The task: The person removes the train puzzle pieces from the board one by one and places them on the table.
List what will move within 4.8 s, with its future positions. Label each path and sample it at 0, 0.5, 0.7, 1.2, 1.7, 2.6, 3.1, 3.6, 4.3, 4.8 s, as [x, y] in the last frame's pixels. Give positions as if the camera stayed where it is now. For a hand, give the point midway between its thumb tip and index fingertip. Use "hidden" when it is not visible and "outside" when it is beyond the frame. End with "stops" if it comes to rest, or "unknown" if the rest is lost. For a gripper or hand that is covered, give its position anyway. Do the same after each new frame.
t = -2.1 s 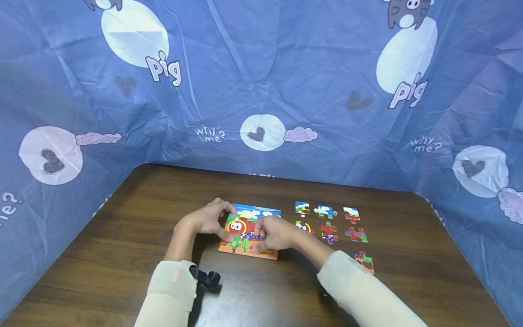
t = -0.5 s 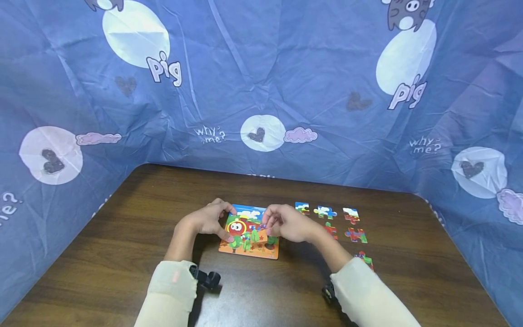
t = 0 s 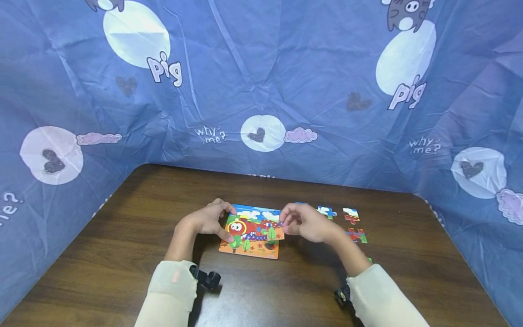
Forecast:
puzzle piece with cactus and blue train wheels: [275, 233] [294, 233] [304, 234] [323, 244] [333, 254] [331, 260] stops
right hand: [280, 223] [300, 225] [308, 227] [329, 235] [337, 244] [335, 252] [332, 252] [312, 240] [264, 231] [243, 235]

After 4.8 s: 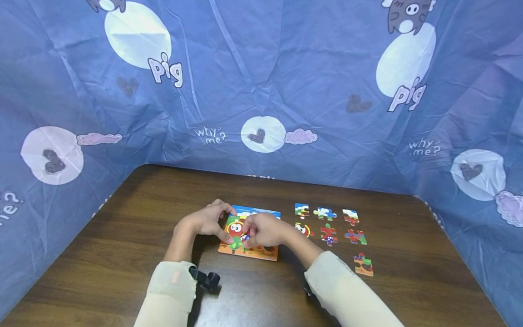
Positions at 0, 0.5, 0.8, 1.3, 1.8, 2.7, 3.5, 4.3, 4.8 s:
corner puzzle piece with cactus and red train front: [229, 244] [229, 244] [229, 244] [230, 244] [230, 244] [230, 244] [237, 242] [258, 236] [278, 238]
right hand: [243, 236] [237, 237] [238, 236] [236, 239] [236, 238] [236, 236] [241, 227] [261, 221] [282, 224]

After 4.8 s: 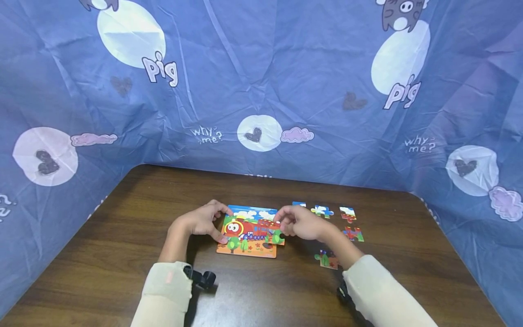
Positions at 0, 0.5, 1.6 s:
corner puzzle piece with cactus and red train front: [275, 237] [290, 246] [299, 255]
right hand: [279, 222] [293, 231] [297, 242]

